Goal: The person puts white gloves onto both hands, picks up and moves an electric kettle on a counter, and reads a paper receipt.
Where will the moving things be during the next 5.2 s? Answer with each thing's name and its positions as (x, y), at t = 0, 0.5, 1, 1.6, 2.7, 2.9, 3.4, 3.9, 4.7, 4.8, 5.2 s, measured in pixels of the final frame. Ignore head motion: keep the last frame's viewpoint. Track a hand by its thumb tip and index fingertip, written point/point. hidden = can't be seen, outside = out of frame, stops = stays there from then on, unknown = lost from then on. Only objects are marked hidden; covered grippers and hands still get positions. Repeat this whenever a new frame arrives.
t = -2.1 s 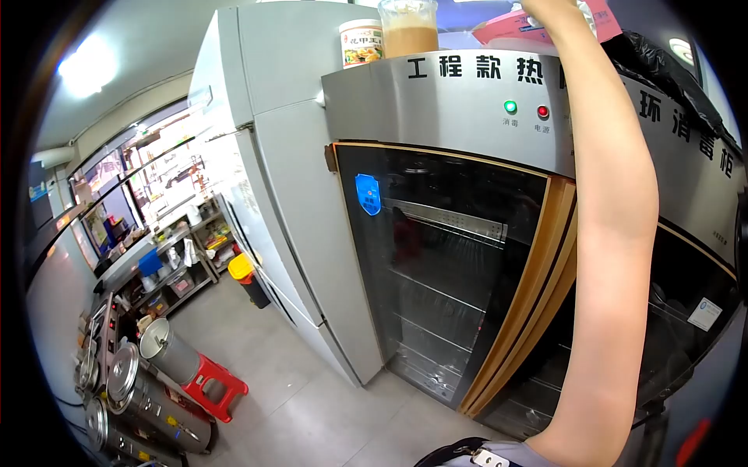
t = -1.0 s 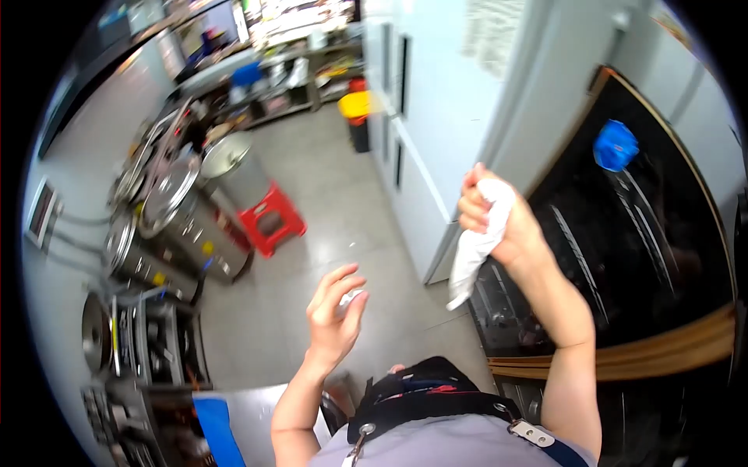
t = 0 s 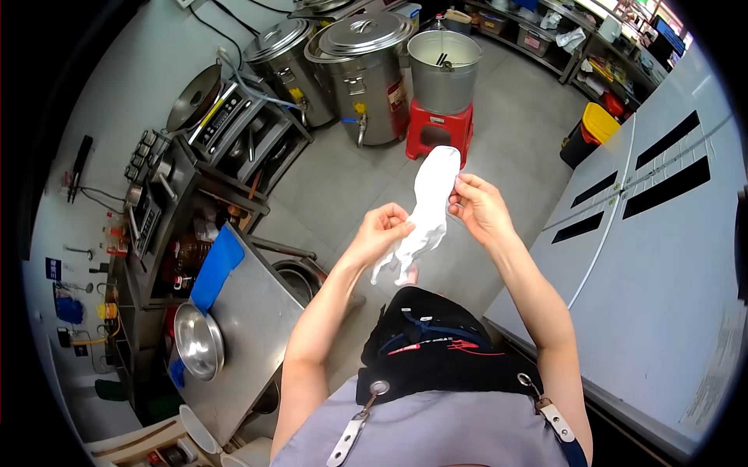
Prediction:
white disposable glove: (434, 193) (441, 102) (491, 59) (550, 62) (558, 50) (557, 39) (554, 17) outside outside stops
white disposable glove: (383, 264) (410, 146) (451, 98) (530, 60) hidden hidden hidden hidden hidden hidden hidden
left hand: (413, 223)/(409, 223) (434, 120)/(432, 116) (476, 77)/(479, 85) (544, 53)/(544, 56) (559, 45)/(558, 44) (564, 36)/(563, 36) (567, 16)/(566, 16) outside outside stops
right hand: (457, 178)/(450, 180) (452, 84)/(453, 85) (497, 57)/(496, 54) (556, 59)/(555, 61) (559, 58)/(556, 56) (561, 47)/(557, 46) (558, 25)/(553, 26) outside outside stops

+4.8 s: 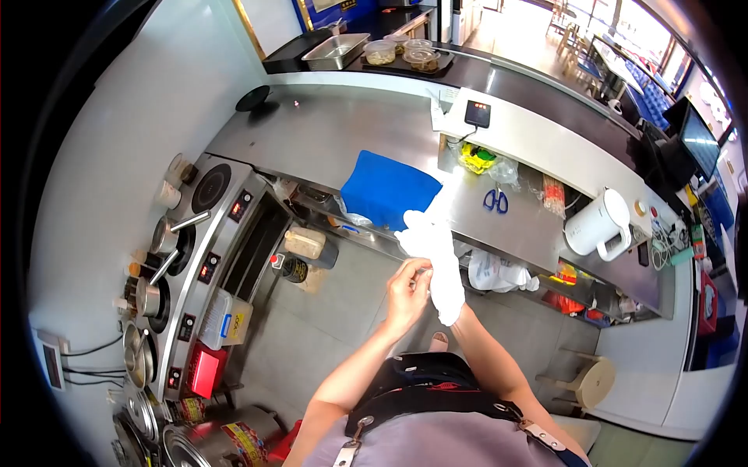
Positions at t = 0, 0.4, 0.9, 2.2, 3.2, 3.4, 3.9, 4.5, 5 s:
white disposable glove: (435, 253) (442, 257) (429, 263) (255, 359) (209, 337) (201, 330) (187, 333) (172, 375) (187, 362)
white disposable glove: hidden hidden (410, 288) (276, 397) (197, 384) (190, 380) (179, 383) (186, 401) (193, 381)
left hand: (430, 273)/(428, 264) (441, 268)/(437, 258) (402, 276)/(404, 273) (274, 366)/(266, 362) (186, 385)/(181, 391) (180, 380)/(178, 387) (169, 373)/(171, 373) (168, 382)/(172, 383) (180, 372)/(182, 373)
right hand: (430, 248)/(421, 235) (439, 254)/(430, 244) (411, 264)/(392, 242) (232, 372)/(229, 385) (210, 344)/(204, 350) (204, 341)/(199, 344) (184, 342)/(185, 342) (163, 382)/(164, 373) (179, 368)/(171, 346)

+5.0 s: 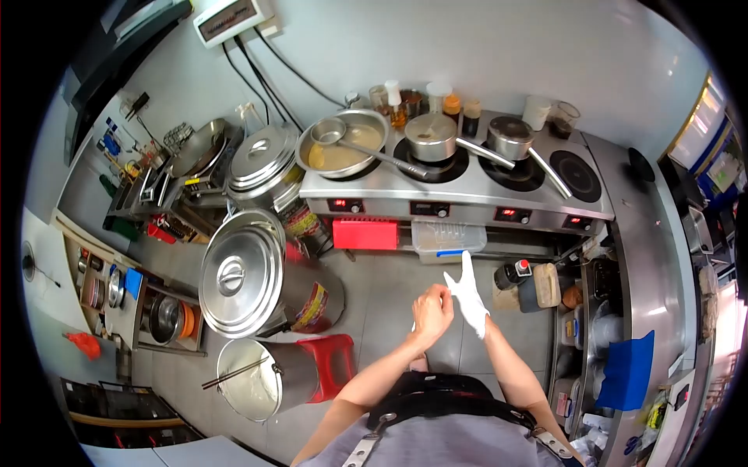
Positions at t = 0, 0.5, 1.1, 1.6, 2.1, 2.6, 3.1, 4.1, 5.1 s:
white disposable glove: (469, 297) (649, 272) hidden hidden (659, 286) (645, 398) (642, 465) hidden hidden
white disposable glove: (454, 324) (520, 347) (401, 323) (415, 283) (530, 354) (619, 405) hidden hidden outside
left hand: (448, 291)/(444, 293) (523, 310)/(520, 307) (388, 271)/(390, 275) (417, 235)/(419, 238) (589, 285)/(591, 280) (644, 393)/(644, 388) outside/(631, 466) outside unknown
right hand: (450, 285)/(464, 252) (641, 250)/(658, 211) unknown

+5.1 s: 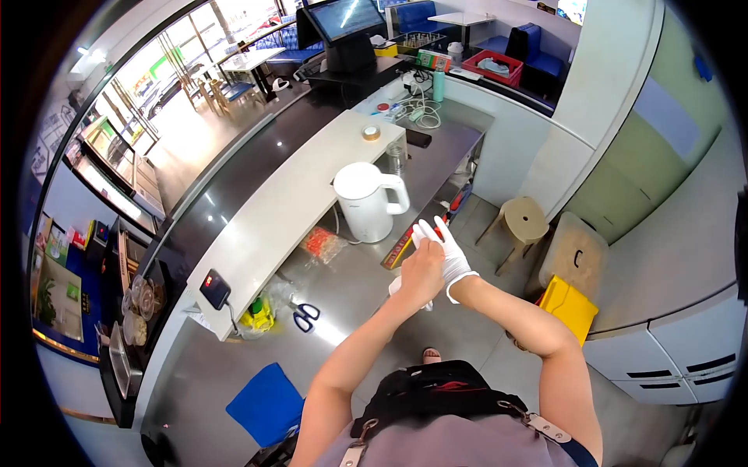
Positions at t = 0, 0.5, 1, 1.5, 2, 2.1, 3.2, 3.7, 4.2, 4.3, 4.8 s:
white disposable glove: (450, 255) (506, 196) (521, 125) (500, 95) (498, 84) (498, 81) (476, 71) (462, 63) (457, 65) (454, 70) (460, 53)
white disposable glove: (400, 287) (488, 245) hidden hidden hidden hidden hidden (459, 88) (475, 94) (455, 90) (487, 86)
left hand: (438, 260)/(439, 255) (505, 219)/(509, 211) (503, 114)/(501, 112) (496, 92)/(493, 89) (493, 78)/(494, 76) (493, 79)/(495, 77) (484, 92)/(485, 87) (476, 75)/(474, 70) (465, 75)/(464, 74) (468, 74)/(467, 72) (473, 73)/(470, 69)
right hand: (426, 262)/(416, 236) (475, 211)/(473, 175) (520, 103)/(505, 102) (491, 79)/(491, 82) (483, 75)/(483, 77) (483, 72)/(483, 73) (483, 54)/(464, 49) (445, 54)/(442, 55) (435, 69)/(439, 58) (436, 69)/(439, 60) (458, 32)/(438, 32)

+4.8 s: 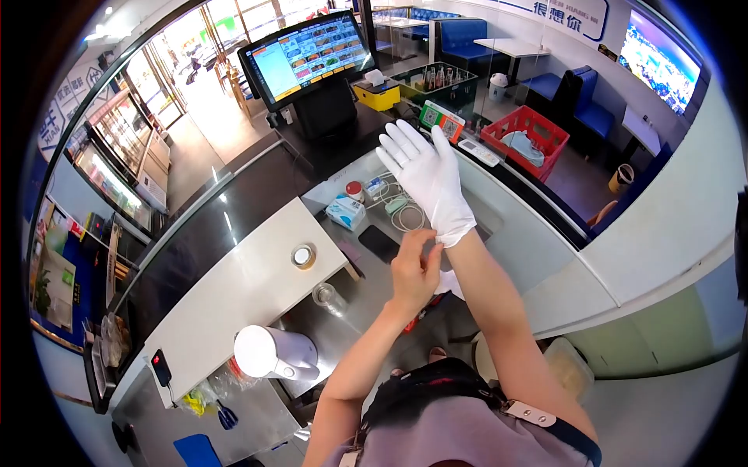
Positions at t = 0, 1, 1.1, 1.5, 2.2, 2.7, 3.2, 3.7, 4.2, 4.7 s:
white disposable glove: (430, 181) (422, 260) (429, 257) (420, 267) (403, 273) (411, 279) (396, 372) (381, 386) (381, 384) (376, 373)
white disposable glove: (449, 284) (353, 290) (360, 285) (353, 283) (364, 278) (368, 285) (381, 343) (366, 360) (360, 354) (375, 331)
left hand: (434, 244)/(430, 236) (344, 288)/(344, 281) (335, 289)/(336, 283) (343, 265)/(345, 259) (349, 264)/(359, 266) (357, 281)/(354, 276) (367, 354)/(374, 350) (349, 362)/(358, 355) (340, 368)/(347, 358) (381, 335)/(391, 320)
right hand: (437, 128)/(398, 124) (379, 259)/(374, 265) (383, 258)/(379, 263) (372, 265)/(372, 249) (357, 264)/(360, 268) (377, 269)/(376, 269) (373, 367)/(366, 357) (360, 381)/(361, 380) (352, 378)/(354, 379) (346, 366)/(347, 364)

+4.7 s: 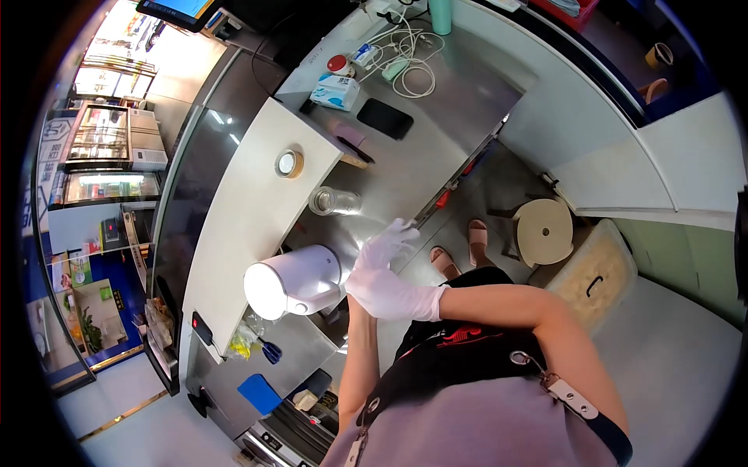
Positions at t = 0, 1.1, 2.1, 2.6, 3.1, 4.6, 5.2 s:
white disposable glove: (395, 297) (412, 271) (421, 239) (416, 250) (401, 248) (366, 267) (360, 368)
white disposable glove: (383, 248) (394, 213) (367, 220) (358, 221) (350, 200) (293, 240) (282, 333)
left hand: (388, 258)/(400, 233) (397, 208)/(408, 197) (378, 205)/(385, 176) (381, 211)/(377, 175) (337, 177)/(357, 152) (320, 220)/(294, 181) (298, 292)/(275, 280)
right hand: (358, 295)/(359, 292) (376, 270)/(372, 264) (382, 230)/(382, 229) (374, 240)/(373, 239) (355, 238)/(354, 237) (312, 259)/(312, 262) (311, 378)/(303, 377)

